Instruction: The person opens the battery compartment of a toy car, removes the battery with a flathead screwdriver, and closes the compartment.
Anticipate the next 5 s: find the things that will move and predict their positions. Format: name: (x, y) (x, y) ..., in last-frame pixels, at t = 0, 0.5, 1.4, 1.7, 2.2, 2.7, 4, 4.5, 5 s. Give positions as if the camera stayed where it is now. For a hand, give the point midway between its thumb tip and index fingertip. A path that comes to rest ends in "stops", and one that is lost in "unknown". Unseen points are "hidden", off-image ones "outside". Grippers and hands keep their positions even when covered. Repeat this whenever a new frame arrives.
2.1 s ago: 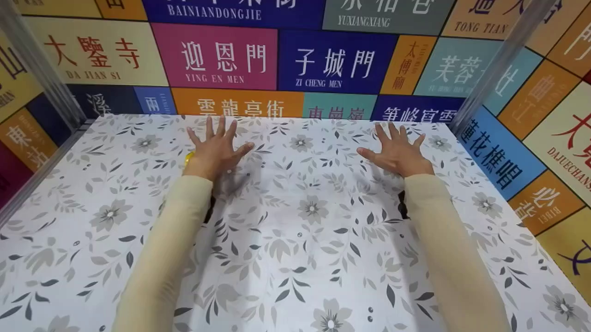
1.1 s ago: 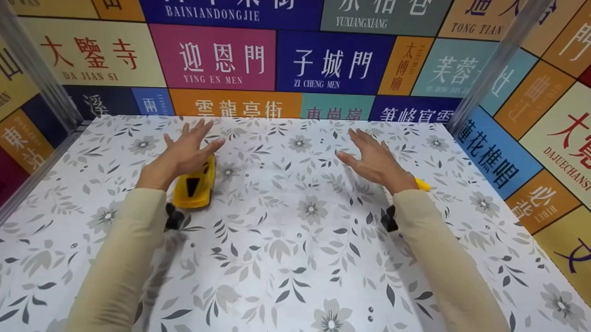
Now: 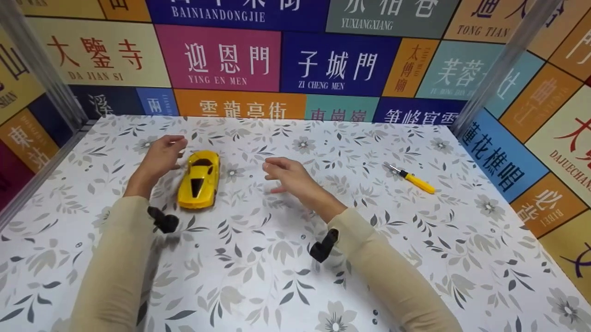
yellow toy car: (199, 180) (199, 180) (201, 178) (202, 180) (204, 181) (213, 183) (268, 164) (286, 169) (301, 174)
left hand: (192, 133) (186, 140) (199, 147) (201, 150) (201, 149) (200, 151) (236, 146) (255, 154) (265, 163)
right hand: (270, 158) (240, 171) (222, 183) (218, 186) (221, 187) (233, 187) (308, 161) (326, 166) (339, 168)

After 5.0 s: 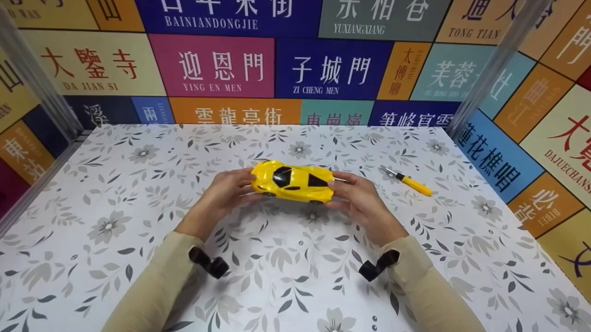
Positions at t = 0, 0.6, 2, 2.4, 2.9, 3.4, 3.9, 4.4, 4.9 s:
yellow toy car: (293, 182) (301, 184) (299, 185) (299, 186) (302, 175) (302, 174) (300, 177) (298, 180) (297, 183)
left hand: (261, 169) (271, 175) (269, 174) (269, 173) (270, 169) (272, 170) (269, 168) stops
right hand: (335, 173) (343, 167) (334, 181) (335, 183) (342, 170) (344, 165) (343, 166) (339, 168) (337, 172)

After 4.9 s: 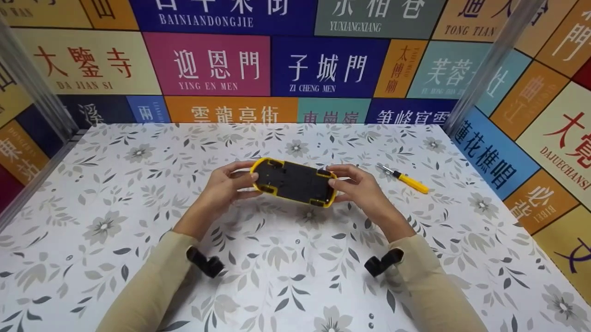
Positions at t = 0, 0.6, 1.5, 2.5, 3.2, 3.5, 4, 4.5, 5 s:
yellow toy car: (294, 182) (294, 202) (290, 213) (298, 183) (293, 186) (293, 189) (293, 193) stops
black battery cover: (295, 183) (295, 203) (291, 214) (298, 185) (293, 189) (293, 191) (293, 195) stops
left hand: (263, 165) (267, 170) (270, 170) (282, 171) (283, 180) (282, 181) (283, 185) stops
right hand: (334, 170) (320, 183) (309, 201) (318, 178) (314, 182) (314, 180) (310, 181) (306, 182) (306, 185)

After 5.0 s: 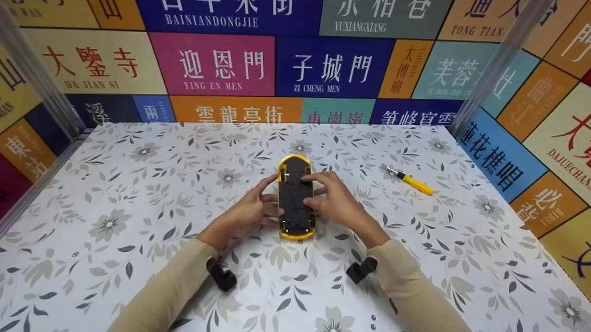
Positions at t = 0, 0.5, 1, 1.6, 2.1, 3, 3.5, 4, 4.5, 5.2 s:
black battery cover: (295, 197) (296, 198) (297, 196) (298, 192) (327, 162) (355, 167) (354, 186) stops
right hand: (309, 186) (311, 188) (311, 186) (315, 178) (345, 154) (371, 158) (370, 175) (373, 177) (398, 164) (428, 170)

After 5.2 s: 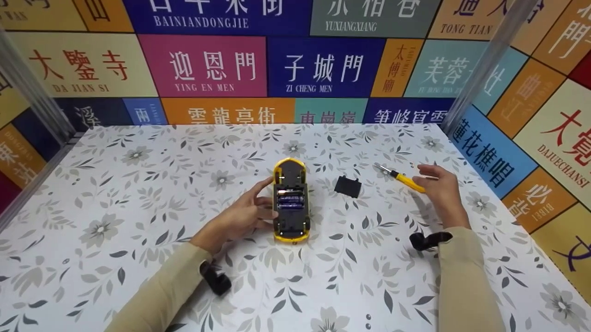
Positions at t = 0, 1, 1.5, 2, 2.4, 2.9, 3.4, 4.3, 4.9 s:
yellow-handled screwdriver: (402, 178) (400, 179) (402, 172) (396, 165) (368, 157) (342, 160) (331, 166) (314, 172) (313, 172)
right hand: (420, 168) (420, 182) (425, 167) (420, 145) (407, 130) (376, 135) (360, 140) (339, 150) (333, 154)

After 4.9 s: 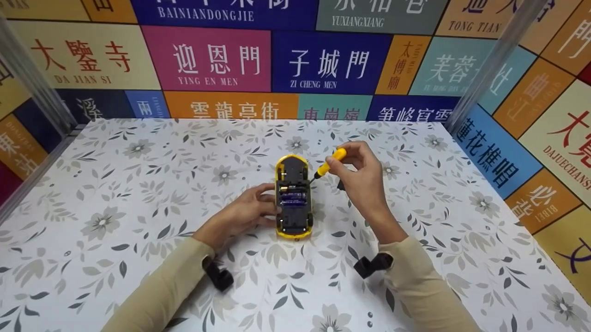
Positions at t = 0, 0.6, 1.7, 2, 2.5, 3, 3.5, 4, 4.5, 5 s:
yellow-handled screwdriver: (324, 169) (320, 171) (318, 174) (322, 173) (331, 171) (322, 174) (325, 175) (335, 174) (332, 169) (326, 172)
right hand: (337, 151) (332, 154) (329, 159) (338, 155) (351, 154) (339, 158) (341, 159) (356, 159) (352, 153) (343, 154)

